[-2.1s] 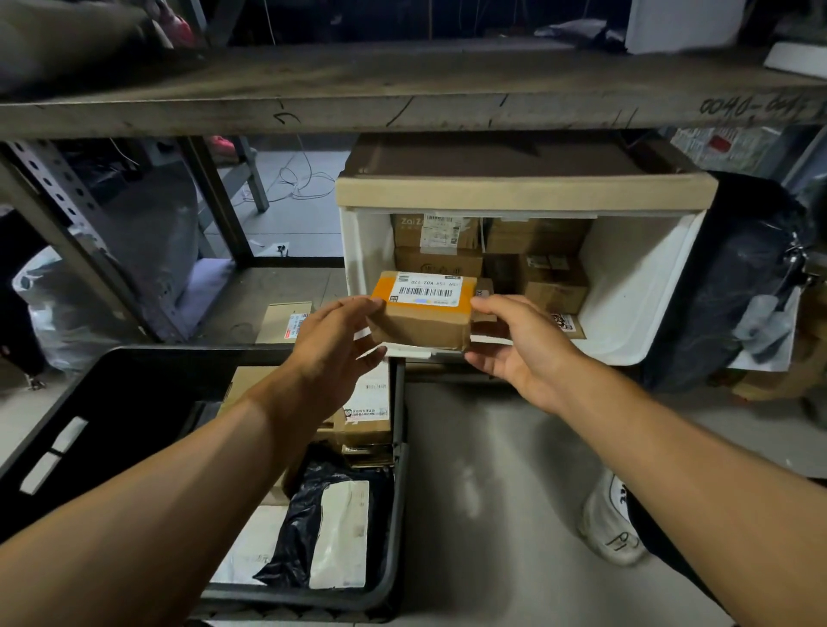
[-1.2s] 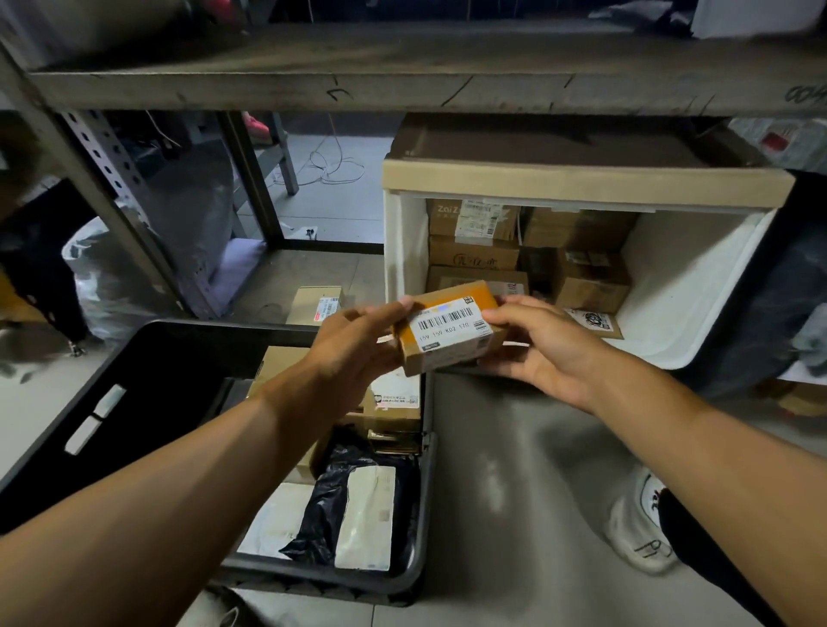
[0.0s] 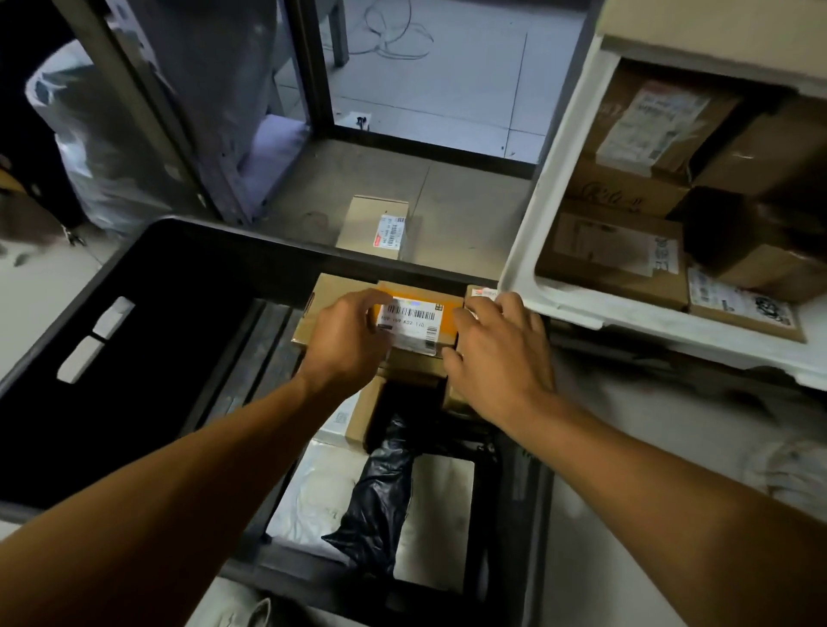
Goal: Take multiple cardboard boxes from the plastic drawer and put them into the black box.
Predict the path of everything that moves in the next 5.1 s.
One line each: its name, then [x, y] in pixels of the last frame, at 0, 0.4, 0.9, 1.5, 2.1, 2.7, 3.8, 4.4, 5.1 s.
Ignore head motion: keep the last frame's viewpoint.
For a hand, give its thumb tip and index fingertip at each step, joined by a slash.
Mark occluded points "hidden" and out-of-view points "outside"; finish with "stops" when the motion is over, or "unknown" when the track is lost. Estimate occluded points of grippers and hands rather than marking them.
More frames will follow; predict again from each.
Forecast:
small orange-topped box with barcode label: [413, 323] [428, 318] [454, 316] stops
large cardboard box with Chinese-character sticker: [615, 256] [615, 256] [615, 256] [631, 249] [687, 227] [810, 284] [792, 280] [796, 308] [774, 305]
left hand: [391, 331]/[397, 303] [412, 326]/[416, 281] [616, 323]/[620, 274] [608, 256]/[596, 256] [639, 207]/[623, 208] [777, 222]/[673, 204] [680, 99]/[634, 182] [644, 152]/[649, 223] [622, 170]/[625, 211]
right hand: [446, 346]/[458, 317] [502, 356]/[503, 313] [715, 343]/[731, 307] [678, 287]/[689, 282] [764, 229]/[760, 244] outside outside outside outside

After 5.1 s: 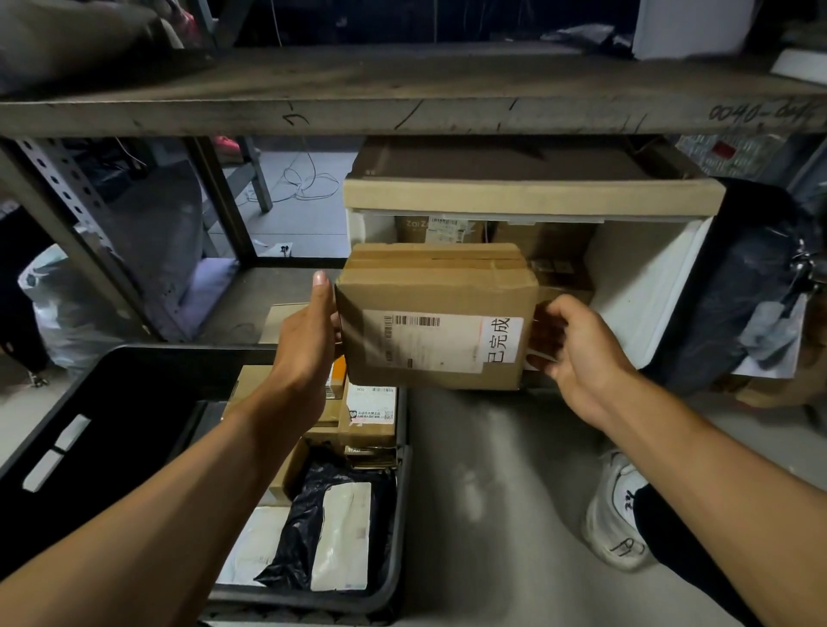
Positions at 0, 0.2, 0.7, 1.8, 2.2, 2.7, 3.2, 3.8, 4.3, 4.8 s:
large cardboard box with Chinese-character sticker: [437, 317] [437, 321] [444, 320] [452, 372] [410, 332] [446, 351] [430, 360] [388, 359] [279, 379] [148, 396]
left hand: [318, 274]/[359, 286] [331, 283]/[368, 307] [373, 301]/[376, 318] [402, 322]/[408, 346] [368, 317]/[359, 333] [377, 338]/[386, 351] [336, 323]/[356, 346] [307, 370]/[330, 389] [146, 412]/[193, 431] [58, 411]/[97, 420]
right hand: [538, 305]/[527, 309] [532, 292]/[517, 299] [502, 302]/[501, 304] [485, 302]/[463, 314] [471, 319]/[459, 323] [513, 290]/[503, 305] [497, 315]/[491, 319] [425, 320]/[426, 316] [278, 335]/[281, 333] [143, 344]/[147, 347]

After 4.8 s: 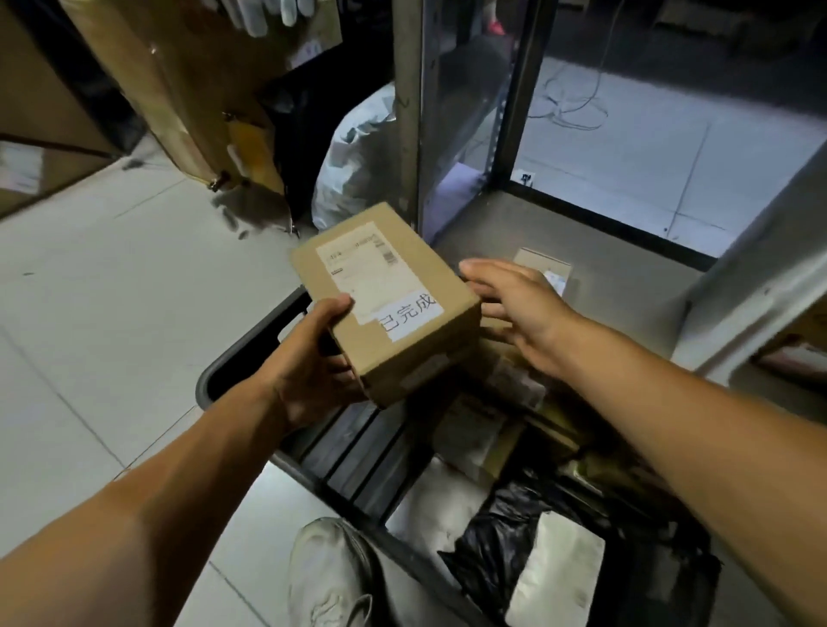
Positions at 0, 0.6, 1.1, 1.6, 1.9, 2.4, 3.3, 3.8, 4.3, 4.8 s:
large cardboard box with Chinese-character sticker: [385, 297] [400, 328] [412, 338] [411, 327] [398, 314] stops
cardboard box with scribbled label: [797, 362] [797, 362] [797, 362] [797, 362] [797, 362] [797, 362] outside outside outside outside
left hand: [356, 304]/[372, 323] [406, 338]/[409, 341] [414, 360]/[410, 357] [459, 388]/[439, 318] [659, 472]/[645, 364] outside outside outside outside outside
right hand: [457, 266]/[451, 268] [430, 325]/[440, 289] [423, 375]/[439, 313] [493, 393]/[507, 322] [657, 457]/[684, 362] outside outside outside outside outside

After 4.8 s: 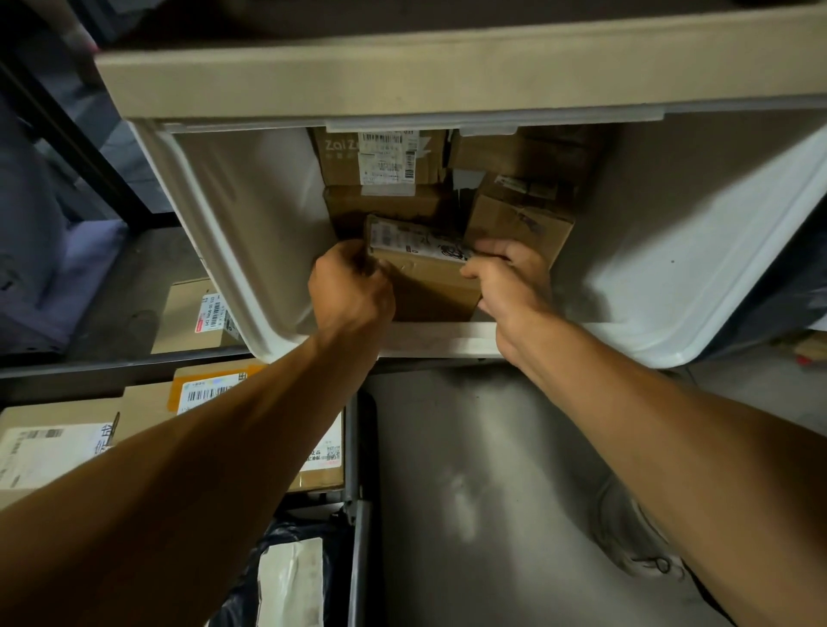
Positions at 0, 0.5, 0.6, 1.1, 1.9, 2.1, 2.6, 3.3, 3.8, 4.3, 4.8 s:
cardboard box with scribbled label: [420, 268] [407, 258] [408, 240] [420, 257] [349, 326] [355, 340] [365, 339] [376, 317] [361, 298] [365, 334] [370, 335]
left hand: [379, 260]/[386, 241] [364, 231]/[358, 222] [355, 232]/[356, 227] [371, 245]/[341, 197] [232, 274]/[240, 264] [128, 215]/[228, 246] [199, 268]/[248, 262] [191, 278]/[256, 274] [239, 309]/[271, 279] [264, 310]/[279, 294] [290, 322]/[315, 308]
right hand: [462, 263]/[471, 239] [452, 240]/[460, 221] [453, 198]/[468, 181] [496, 224]/[494, 187] [510, 303]/[512, 253] [507, 311]/[500, 209] [513, 321]/[492, 238] [509, 283]/[490, 289] [503, 287]/[470, 285] [475, 275]/[452, 306] [476, 268]/[458, 280]

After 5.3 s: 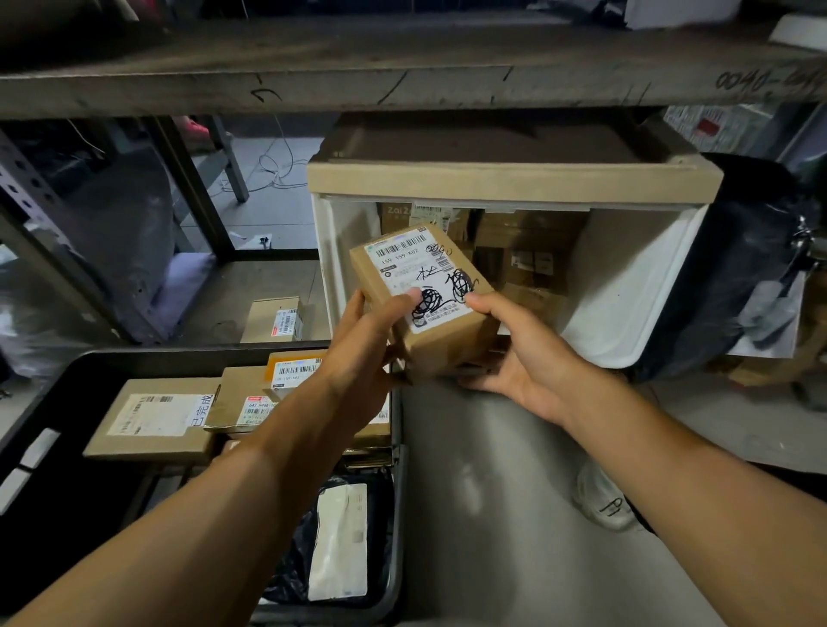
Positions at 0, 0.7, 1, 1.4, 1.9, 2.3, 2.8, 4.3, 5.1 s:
cardboard box with scribbled label: [424, 297] [439, 316] [361, 337] [243, 397] [185, 413] [154, 389] [140, 394] [94, 396] [94, 396]
cardboard box with red-printed tape: [535, 274] [535, 274] [535, 274] [535, 274] [535, 274] [535, 274] [535, 274] [535, 274] [518, 284]
left hand: [418, 295]/[412, 283] [416, 325]/[418, 312] [317, 356]/[323, 341] [149, 435]/[163, 415] [91, 435]/[102, 426] [44, 404]/[45, 408] [44, 413]/[39, 408] [468, 347]/[452, 303] [512, 275]/[505, 276]
right hand: [462, 301]/[453, 302] [472, 297]/[469, 291] [371, 320]/[370, 320] [212, 390]/[217, 391] [140, 405]/[139, 404] [97, 390]/[140, 373] [68, 393]/[128, 380] [530, 351]/[545, 313] [534, 284]/[546, 294]

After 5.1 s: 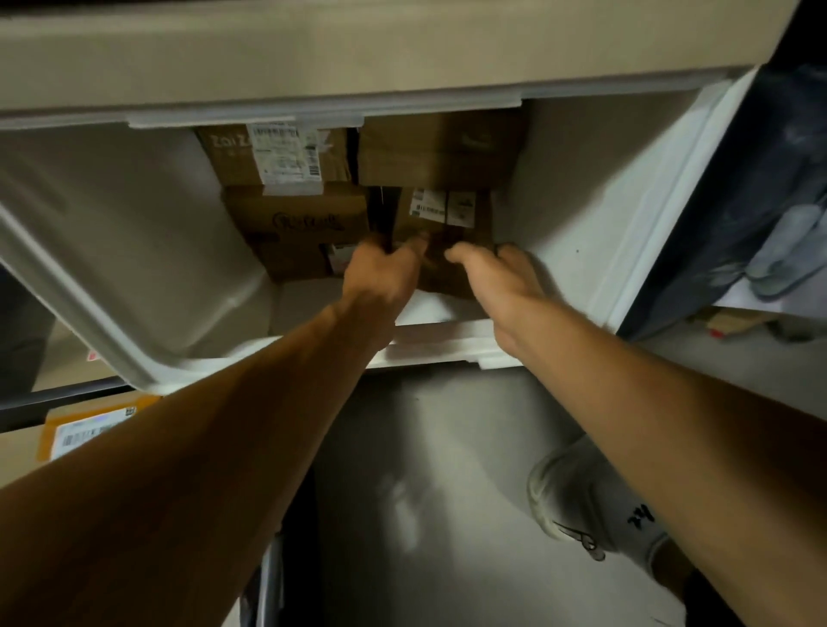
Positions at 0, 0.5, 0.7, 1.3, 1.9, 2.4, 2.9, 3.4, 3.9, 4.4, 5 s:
cardboard box with red-printed tape: [439, 239] [394, 296] [363, 300] [250, 355] [257, 307] [225, 335] [240, 345] [250, 337] [264, 370] [285, 348] [255, 411]
left hand: [420, 234]/[410, 236] [316, 284]/[289, 305] [157, 355]/[156, 351] outside outside outside outside outside outside outside/[91, 412] outside/[117, 407]
right hand: [453, 245]/[475, 255] [420, 301]/[452, 305] [403, 277]/[449, 261] [309, 324]/[358, 316] [421, 288]/[400, 298] [359, 352]/[357, 340] [372, 338]/[356, 335] [336, 359]/[391, 294] [363, 369]/[381, 296] [321, 378]/[389, 278] [190, 520]/[191, 388]

